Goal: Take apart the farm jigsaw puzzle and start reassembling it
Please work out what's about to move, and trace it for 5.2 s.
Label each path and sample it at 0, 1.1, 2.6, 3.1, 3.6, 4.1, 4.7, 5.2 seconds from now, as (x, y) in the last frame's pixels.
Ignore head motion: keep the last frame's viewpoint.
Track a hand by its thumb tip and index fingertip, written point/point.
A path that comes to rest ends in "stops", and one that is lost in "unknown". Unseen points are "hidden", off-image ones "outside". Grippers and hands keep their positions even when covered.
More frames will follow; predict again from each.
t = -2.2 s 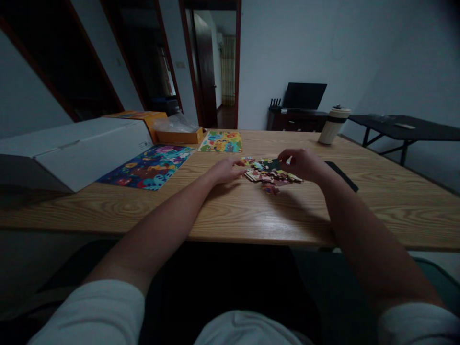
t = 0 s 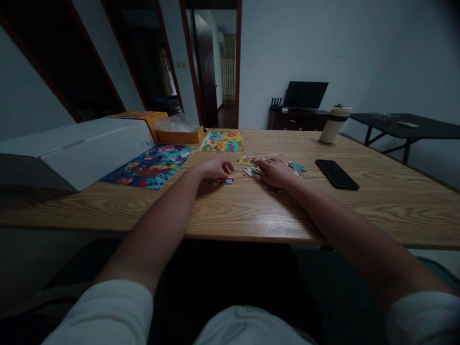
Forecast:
pile of loose jigsaw pieces: (260, 167) (270, 167) stops
red striped jigsaw piece: (228, 180) (231, 187) (236, 194) (242, 197) stops
pale blue and red jigsaw piece: hidden (253, 181) (226, 181) (218, 178) stops
left hand: (227, 179)/(232, 174) (232, 185)/(231, 182) (227, 179)/(223, 176) (217, 178)/(214, 177) (218, 179)/(216, 178) stops
right hand: (261, 174)/(254, 163) (254, 190)/(252, 180) (243, 203)/(241, 196) (253, 172)/(252, 167) (255, 167)/(254, 155) (286, 168)/(285, 158) (277, 196)/(273, 189) (264, 189)/(275, 193)

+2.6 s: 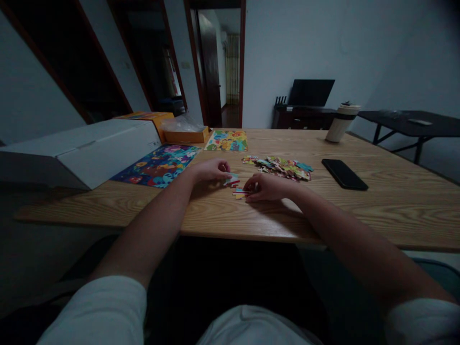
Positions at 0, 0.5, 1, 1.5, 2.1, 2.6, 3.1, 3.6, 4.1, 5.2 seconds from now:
red striped jigsaw piece: (241, 194) (247, 197) (247, 197) (247, 197) (247, 197) (247, 197) (249, 194) (246, 182) stops
pink and purple jigsaw piece: (277, 187) (277, 187) (277, 187) (277, 187) (276, 186) (274, 189) (270, 192) (255, 195) stops
left hand: (232, 178)/(228, 175) (222, 177)/(219, 176) (223, 179)/(221, 177) (225, 178)/(222, 175) (225, 178)/(222, 175) (225, 178)/(223, 175) (247, 204)/(250, 191) (248, 190)/(246, 187) stops
right hand: (248, 202)/(246, 195) (258, 171)/(257, 167) (260, 166)/(258, 154) (292, 168)/(290, 157) (282, 195)/(278, 189) (270, 188)/(281, 192) (277, 200)/(272, 192) (260, 202)/(264, 193) (257, 202)/(255, 195) (265, 204)/(259, 193)

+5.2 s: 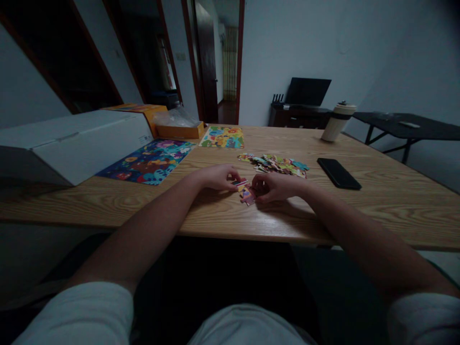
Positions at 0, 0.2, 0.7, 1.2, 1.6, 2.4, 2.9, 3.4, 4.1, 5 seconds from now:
red and purple edge jigsaw piece: hidden hidden hidden hidden (280, 161) (276, 162) (247, 190) (241, 192) (237, 189) (238, 187)
right hand: (260, 202)/(254, 191) (257, 202)/(245, 187) (256, 201)/(247, 198) (288, 147)/(285, 143) (275, 165)/(274, 160) (264, 164)/(260, 164) (259, 194)/(251, 182) (249, 190)/(244, 189) (250, 199)/(244, 187) (255, 196)/(250, 185)

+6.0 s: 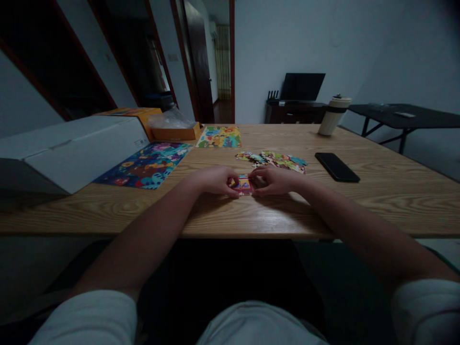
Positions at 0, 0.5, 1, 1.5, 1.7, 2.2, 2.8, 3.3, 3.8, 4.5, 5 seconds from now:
teal jigsaw piece: (298, 160) (298, 160) (298, 160) (298, 160) (298, 160) (298, 160) (298, 161) (296, 147) (256, 158) stops
left hand: (240, 197)/(236, 188) (244, 196)/(236, 189) (244, 197)/(237, 191) (215, 174)/(215, 166) (213, 181)/(219, 170) (217, 175)/(221, 168) stops
right hand: (255, 194)/(249, 184) (255, 194)/(252, 187) (254, 194)/(248, 181) (254, 195)/(248, 183) (254, 197)/(248, 184) (299, 152)/(296, 149) (293, 172)/(291, 167) (295, 153)/(297, 156) (297, 166)/(294, 159) (289, 157)/(293, 154) (272, 175)/(268, 168)

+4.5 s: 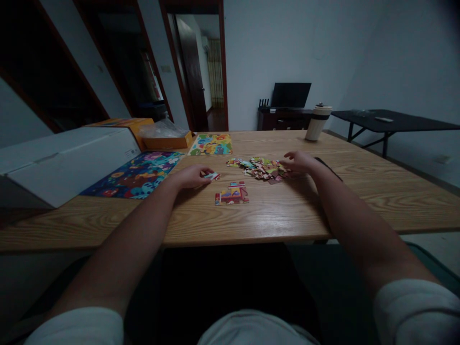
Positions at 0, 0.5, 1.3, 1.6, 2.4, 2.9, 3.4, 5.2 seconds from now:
right hand: (278, 163)/(283, 159) (262, 181)/(259, 174) (278, 179)/(277, 177) (269, 177)/(268, 168) (274, 180)/(272, 171) (255, 173)/(251, 164) unknown

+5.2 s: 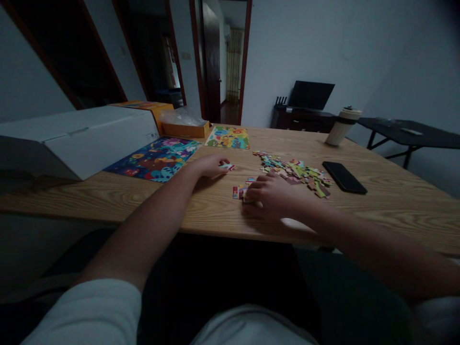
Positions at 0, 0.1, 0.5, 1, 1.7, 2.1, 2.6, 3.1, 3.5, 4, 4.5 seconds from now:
pale blue and red jigsaw piece: (227, 167) (228, 167) (228, 169) (229, 169) (228, 168) (228, 170) (236, 176) (238, 177) (230, 170) stops
left hand: (229, 172)/(231, 168) (230, 173)/(232, 169) (230, 173)/(231, 168) (231, 173)/(231, 168) (225, 175)/(229, 167) (225, 175)/(227, 164) (234, 180)/(239, 167) (238, 183)/(244, 180) (228, 175)/(233, 172) stops

